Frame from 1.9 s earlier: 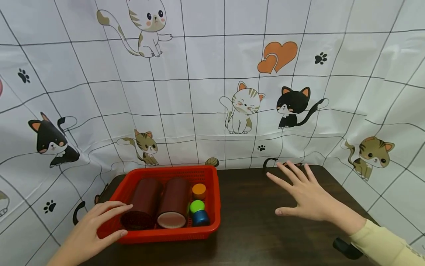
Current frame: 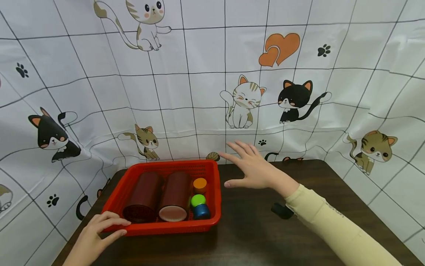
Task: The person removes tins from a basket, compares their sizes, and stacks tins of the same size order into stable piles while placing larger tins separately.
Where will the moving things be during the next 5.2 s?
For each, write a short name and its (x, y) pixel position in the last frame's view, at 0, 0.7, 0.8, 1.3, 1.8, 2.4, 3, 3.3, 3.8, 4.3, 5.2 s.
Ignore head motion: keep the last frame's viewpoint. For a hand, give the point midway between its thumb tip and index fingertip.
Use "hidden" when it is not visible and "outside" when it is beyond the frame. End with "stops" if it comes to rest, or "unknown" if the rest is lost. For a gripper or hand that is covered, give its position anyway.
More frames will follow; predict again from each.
right hand: (220, 168) (195, 149) (192, 147) (188, 150) (185, 166) (190, 175) (195, 181) (196, 184) (197, 186) (193, 184) (189, 181)

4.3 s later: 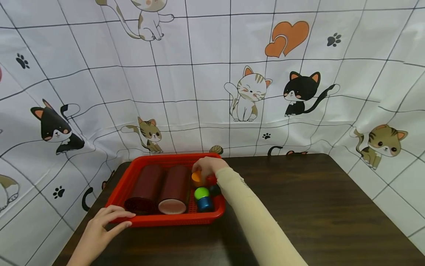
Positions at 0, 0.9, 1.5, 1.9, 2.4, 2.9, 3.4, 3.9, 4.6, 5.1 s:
small orange tin: (199, 178) (195, 176) (196, 174) (197, 173) (198, 172) (200, 169) (207, 160) (216, 152) (231, 152) (237, 156)
right hand: (196, 178) (192, 175) (192, 174) (193, 173) (195, 172) (197, 168) (203, 159) (213, 150) (228, 150) (234, 154)

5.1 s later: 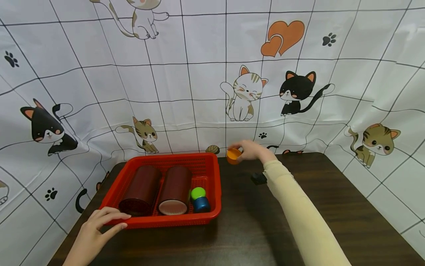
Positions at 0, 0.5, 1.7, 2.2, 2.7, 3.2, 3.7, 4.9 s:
small orange tin: (234, 156) (235, 163) (234, 172) stops
right hand: (230, 154) (232, 161) (230, 170) (231, 171) (231, 171) (231, 171) (231, 171) (230, 159)

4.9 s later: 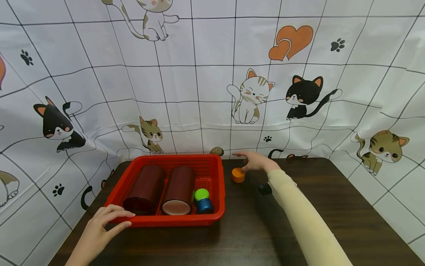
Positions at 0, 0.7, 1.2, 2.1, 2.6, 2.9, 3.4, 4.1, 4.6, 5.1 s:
right hand: (234, 161) (217, 149) (199, 153) (189, 172) (193, 183) (193, 185) (197, 189) (197, 194) (198, 199) (195, 194)

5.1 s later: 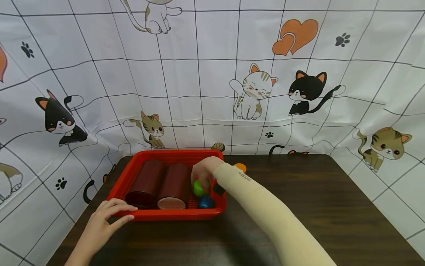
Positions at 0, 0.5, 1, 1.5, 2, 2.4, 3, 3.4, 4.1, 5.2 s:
small green tin: (200, 188) (197, 179) (198, 168) (204, 160) (207, 154) (216, 148) (233, 149) (237, 154) (242, 158) (240, 160)
right hand: (197, 190) (194, 179) (195, 168) (201, 160) (204, 152) (214, 147) (231, 149) (235, 154) (239, 157) (237, 161)

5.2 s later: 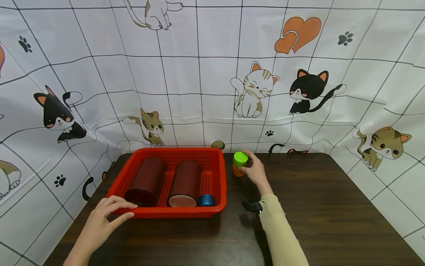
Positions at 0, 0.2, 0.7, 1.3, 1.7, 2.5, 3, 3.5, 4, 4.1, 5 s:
right hand: (237, 159) (238, 160) (237, 160) (238, 161) (238, 161) (238, 161) (241, 158) (239, 145) (226, 134) (220, 133) (193, 158)

